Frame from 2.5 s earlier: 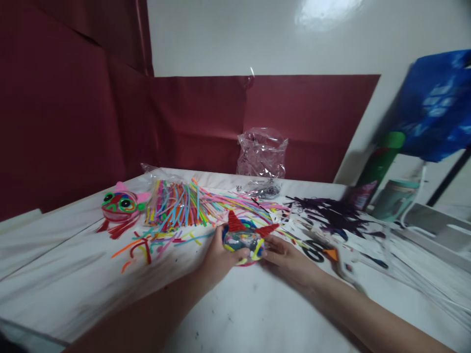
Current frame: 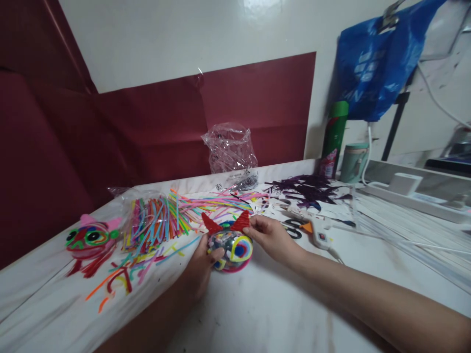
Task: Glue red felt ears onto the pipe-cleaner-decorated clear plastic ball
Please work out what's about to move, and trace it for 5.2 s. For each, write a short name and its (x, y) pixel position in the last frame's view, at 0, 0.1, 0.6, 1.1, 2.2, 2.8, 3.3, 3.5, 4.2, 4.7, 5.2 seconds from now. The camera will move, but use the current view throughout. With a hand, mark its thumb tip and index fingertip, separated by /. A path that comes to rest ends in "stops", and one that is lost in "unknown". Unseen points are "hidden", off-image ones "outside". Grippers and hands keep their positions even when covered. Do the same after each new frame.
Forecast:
red triangular felt ear: (241, 223) (241, 223) (243, 225) (243, 226) (241, 224) (238, 224) (238, 224) (238, 225) (240, 226) (247, 226) (250, 228)
left hand: (225, 249)/(220, 229) (225, 249)/(220, 229) (226, 251)/(222, 232) (225, 250)/(222, 231) (224, 250)/(221, 228) (223, 248)/(223, 233) (222, 247)/(223, 232) (223, 249)/(222, 228) (222, 251)/(218, 227) (230, 255)/(224, 233) (233, 257)/(225, 235)

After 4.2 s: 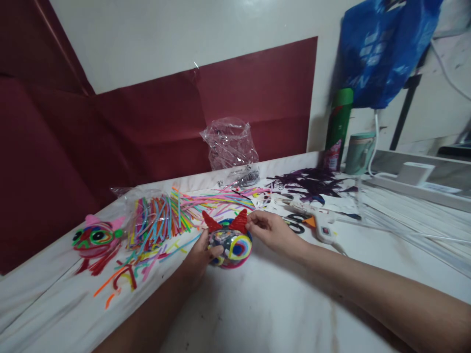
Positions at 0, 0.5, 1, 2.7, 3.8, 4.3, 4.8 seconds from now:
clear plastic ball decorated with pipe cleaners: (230, 245) (233, 247) (234, 248) (229, 240) (226, 236) (226, 236) (226, 242)
red triangular felt ear: (211, 223) (215, 225) (217, 226) (206, 221) (210, 243) (210, 241) (209, 227)
red triangular felt ear: (240, 223) (247, 222) (250, 225) (230, 211) (250, 235) (251, 235) (240, 222)
left hand: (222, 248)/(218, 224) (231, 251)/(224, 230) (233, 254)/(226, 231) (216, 232)/(221, 230) unknown
right hand: (246, 227)/(249, 230) (241, 230)/(245, 230) (241, 233)/(243, 230) (231, 251)/(234, 221) (238, 259)/(234, 209) (238, 260)/(231, 215) (237, 255)/(230, 229)

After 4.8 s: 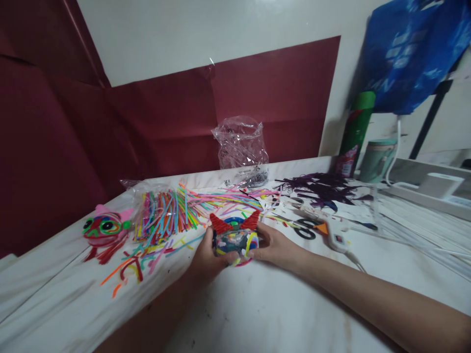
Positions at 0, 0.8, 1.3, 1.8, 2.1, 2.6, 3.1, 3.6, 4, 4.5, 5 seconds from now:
clear plastic ball decorated with pipe cleaners: (235, 241) (236, 243) (237, 243) (237, 242) (237, 241) (234, 239) (236, 236) (236, 238) (237, 236) (236, 231) (237, 231)
red triangular felt ear: (219, 225) (219, 224) (220, 223) (218, 222) (219, 223) (229, 216) (225, 215) (232, 212) (232, 210) (230, 205) (230, 204)
red triangular felt ear: (251, 222) (251, 221) (251, 220) (251, 220) (251, 220) (256, 220) (255, 217) (257, 218) (257, 217) stops
left hand: (239, 253)/(226, 226) (234, 249)/(222, 222) (220, 236)/(209, 217) (222, 235)/(212, 217) (237, 257)/(224, 223) (238, 259)/(219, 219) (236, 253)/(221, 220) (234, 252)/(222, 220) (235, 253)/(223, 219) (228, 239)/(221, 215) (227, 236)/(223, 216)
right hand: (247, 255)/(240, 228) (259, 218)/(265, 223) (265, 209)/(270, 223) (269, 205)/(271, 222) (265, 208)/(273, 225) (251, 253)/(239, 229) (247, 248)/(243, 226) (249, 248)/(244, 235) (249, 246)/(244, 232) stops

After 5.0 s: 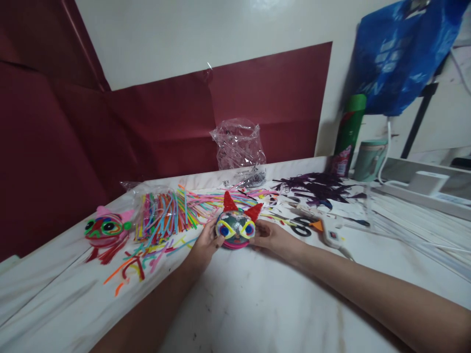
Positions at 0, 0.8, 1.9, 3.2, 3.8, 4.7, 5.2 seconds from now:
clear plastic ball decorated with pipe cleaners: (235, 229) (235, 231) (229, 238) (232, 236) (234, 240) stops
red triangular felt ear: (229, 203) (228, 207) (213, 218) (228, 212) (232, 215) (236, 216) (237, 214)
red triangular felt ear: (254, 212) (253, 213) (241, 218) (253, 219) (257, 224) (258, 228) (258, 229)
left hand: (226, 234)/(222, 215) (230, 243)/(219, 218) (229, 244)/(221, 222) (234, 252)/(218, 218) (239, 256)/(221, 220) stops
right hand: (246, 241)/(243, 229) (251, 235)/(250, 230) (249, 242)/(242, 224) (248, 240)/(242, 229) (259, 232)/(254, 225) (266, 215)/(260, 214) (265, 220)/(258, 221)

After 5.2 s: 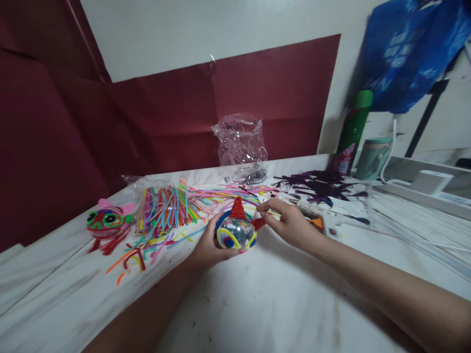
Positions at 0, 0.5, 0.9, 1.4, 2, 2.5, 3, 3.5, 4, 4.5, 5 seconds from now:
clear plastic ball decorated with pipe cleaners: (235, 232) (238, 233) (240, 235) (241, 236) (241, 237) (242, 239) (241, 239) (242, 240) (240, 239) (231, 230) (220, 219)
red triangular felt ear: (237, 209) (243, 211) (247, 213) (250, 216) (250, 216) (249, 219) (249, 220) (250, 222) (249, 223) (253, 222) (250, 212)
red triangular felt ear: (258, 224) (258, 226) hidden hidden hidden hidden hidden hidden hidden hidden (237, 205)
left hand: (240, 251)/(224, 213) (244, 251)/(226, 213) (245, 253)/(230, 215) (245, 255)/(232, 216) (245, 257)/(233, 217) (247, 255)/(236, 217) (247, 256)/(235, 217) (246, 256)/(238, 219) (245, 257)/(239, 219) (235, 245)/(228, 213) (220, 223)/(209, 208)
right hand: (266, 215)/(258, 215) (259, 218)/(254, 217) (260, 224)/(253, 218) (259, 224)/(261, 229) (258, 225)/(261, 230) (258, 228)/(259, 233) (255, 229)/(256, 232) (257, 231)/(256, 235) (260, 233)/(260, 238) (266, 228)/(266, 236) (251, 222)/(262, 229)

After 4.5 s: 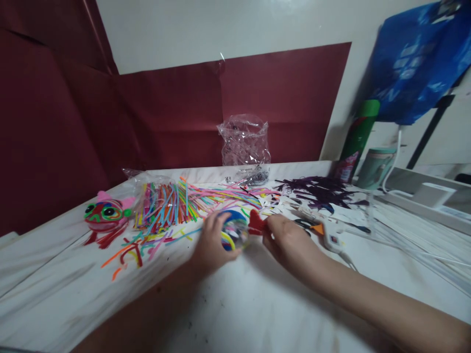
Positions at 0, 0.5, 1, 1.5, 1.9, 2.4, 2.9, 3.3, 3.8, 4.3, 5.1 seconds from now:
clear plastic ball decorated with pipe cleaners: (233, 230) (222, 219) (226, 218) stops
red triangular felt ear: (256, 224) (254, 214) (243, 235) (240, 231) (241, 235) (248, 236) (246, 238) (247, 237) (247, 240) (248, 240) (243, 241)
left hand: (235, 245)/(230, 213) (221, 223)/(211, 207) (235, 235)/(233, 239) (233, 235)/(232, 238) (237, 241)/(236, 249) (241, 249)/(239, 253) (243, 246)/(241, 252) (238, 238)/(237, 238) (239, 241)/(235, 243) (241, 246)/(238, 244) (236, 241)/(233, 244)
right hand: (269, 230)/(268, 238) (255, 224)/(266, 232) (240, 249)/(258, 252) (239, 246)/(252, 250) (244, 246)/(253, 255) (243, 238)/(251, 249) (239, 242)/(246, 252) (241, 238)/(251, 250) (240, 240)/(248, 253) (240, 244)/(249, 255) (241, 239)/(248, 252)

